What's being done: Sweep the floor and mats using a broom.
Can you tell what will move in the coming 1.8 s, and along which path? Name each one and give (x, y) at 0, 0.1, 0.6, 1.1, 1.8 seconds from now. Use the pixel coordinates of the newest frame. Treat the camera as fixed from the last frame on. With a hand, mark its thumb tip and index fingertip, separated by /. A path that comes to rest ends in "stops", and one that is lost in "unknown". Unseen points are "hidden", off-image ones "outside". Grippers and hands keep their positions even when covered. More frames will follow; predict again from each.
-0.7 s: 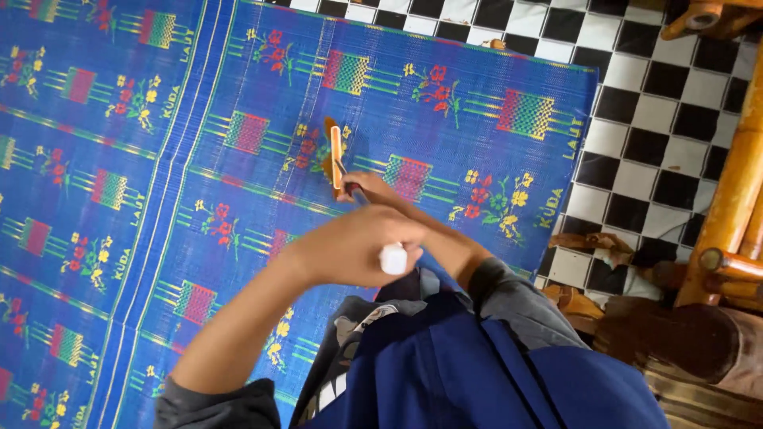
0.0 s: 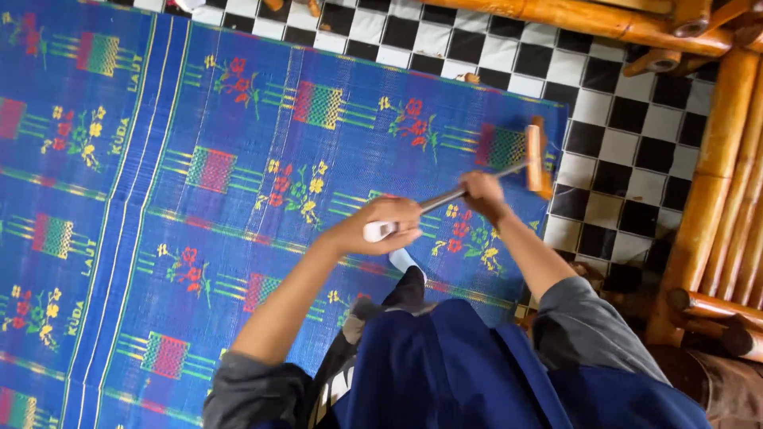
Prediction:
broom with orange bristles and grey handle: (453, 194) (404, 195) (279, 194) (420, 125) (295, 131)
left hand: (415, 239)/(393, 233) (371, 245)/(346, 241) (312, 285)/(299, 275) (374, 149)/(364, 154) (342, 149)/(329, 143)
right hand: (456, 188)/(458, 188) (413, 194)/(415, 191) (273, 195)/(283, 184) (436, 131)/(437, 125) (283, 152)/(290, 150)

